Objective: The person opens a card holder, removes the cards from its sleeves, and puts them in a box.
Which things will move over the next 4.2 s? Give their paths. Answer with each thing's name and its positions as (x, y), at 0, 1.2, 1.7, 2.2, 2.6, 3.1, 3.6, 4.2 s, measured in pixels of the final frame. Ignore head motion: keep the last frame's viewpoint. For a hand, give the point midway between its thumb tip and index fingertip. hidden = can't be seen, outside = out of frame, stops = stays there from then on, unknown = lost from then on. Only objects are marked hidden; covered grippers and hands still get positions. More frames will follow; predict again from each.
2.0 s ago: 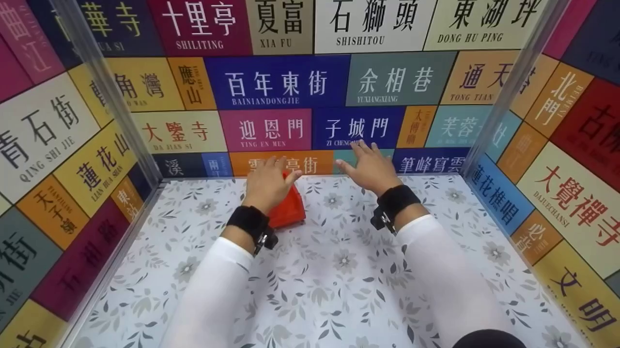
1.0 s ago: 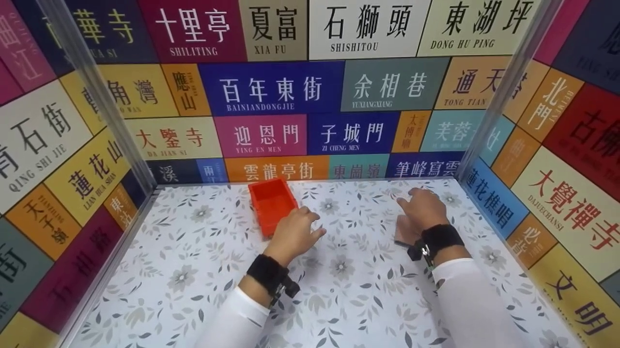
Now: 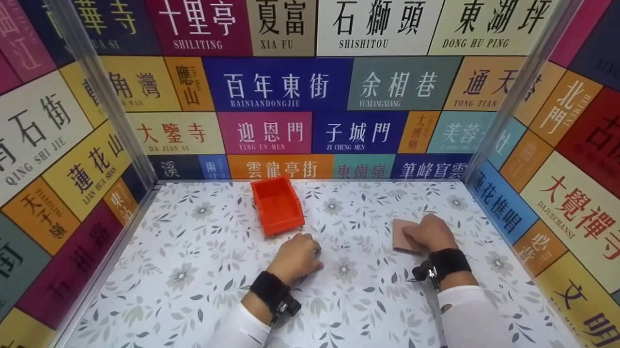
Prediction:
tan card holder with clear sleeves: (407, 236) (334, 253) stops
left hand: (325, 256) (332, 248) (333, 249) (332, 252) (332, 251) (329, 252) (339, 242) (330, 240)
right hand: (418, 226) (345, 242) (349, 247) (353, 245) (347, 248) (346, 237) (343, 238) (349, 236)

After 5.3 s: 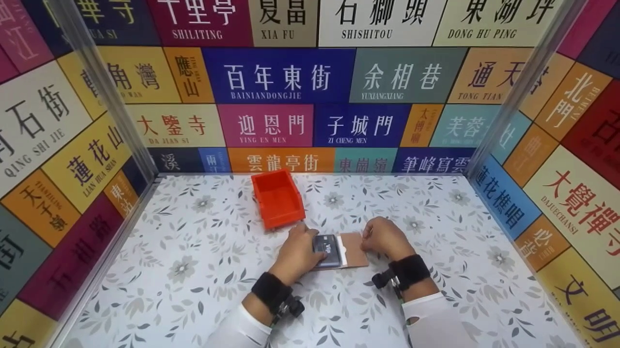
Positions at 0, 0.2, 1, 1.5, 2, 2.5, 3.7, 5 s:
black VIP card: (328, 249) (328, 249) (328, 249) (331, 249) (331, 248) (332, 247) (345, 224) (329, 222)
left hand: (328, 242) (330, 245) (330, 250) (333, 250) (331, 251) (332, 251) (332, 245) (331, 216)
right hand: (372, 240) (375, 234) (350, 239) (347, 240) (344, 236) (345, 235) (356, 216) (340, 215)

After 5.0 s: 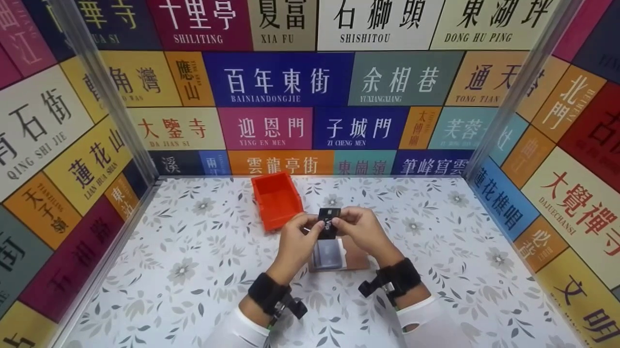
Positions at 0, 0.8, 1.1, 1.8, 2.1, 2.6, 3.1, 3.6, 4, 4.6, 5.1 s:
black VIP card: (328, 223) (302, 209) (290, 206) (290, 209) (291, 211) (285, 211) (282, 211) (275, 213) stops
left hand: (330, 218) (307, 205) (298, 203) (287, 206) (289, 210) (286, 216) (282, 214) (323, 230) (328, 241) (326, 246) (328, 248)
right hand: (339, 216) (352, 238) (358, 250) stops

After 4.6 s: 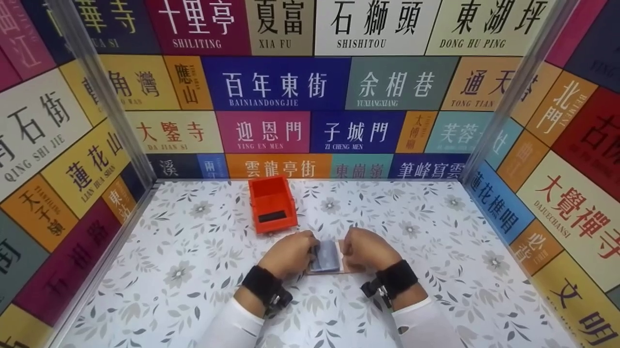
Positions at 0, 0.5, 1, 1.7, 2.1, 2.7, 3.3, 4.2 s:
right hand: (355, 252) (355, 252) (355, 252) (338, 248) (343, 256) (360, 244) (356, 242) (343, 241)

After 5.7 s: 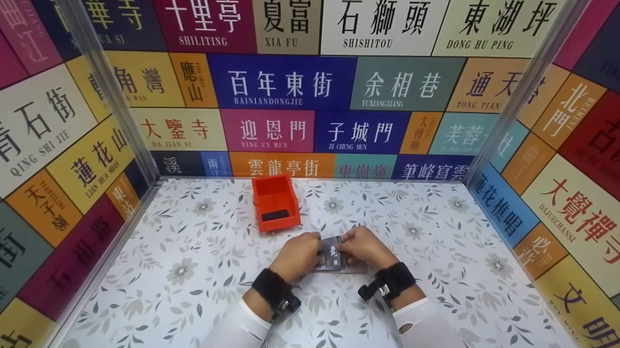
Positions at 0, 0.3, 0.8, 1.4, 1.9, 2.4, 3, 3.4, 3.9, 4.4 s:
black VIP card: (331, 252) (336, 251) (342, 249) (342, 233) (331, 227) (329, 228) (325, 224) (318, 218) (305, 212) (289, 207)
left hand: (328, 252) (326, 253) (324, 253) (324, 243) (330, 217) (331, 220) (327, 217) (321, 213) (310, 207) (287, 204)
right hand: (346, 244) (345, 241) (352, 240) (353, 225) (344, 220) (340, 220) (342, 226) (353, 242) (354, 254) (355, 253)

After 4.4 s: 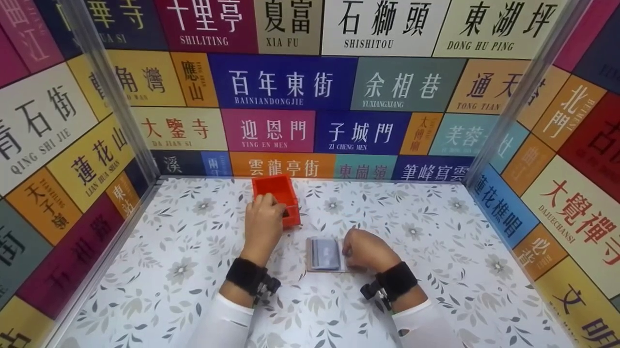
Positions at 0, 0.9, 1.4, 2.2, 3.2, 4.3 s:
black VIP card: (289, 207) (287, 214) (288, 214) hidden (276, 214) (276, 214)
left hand: (287, 204) (287, 213) (288, 216) (305, 215) (325, 250) (327, 249)

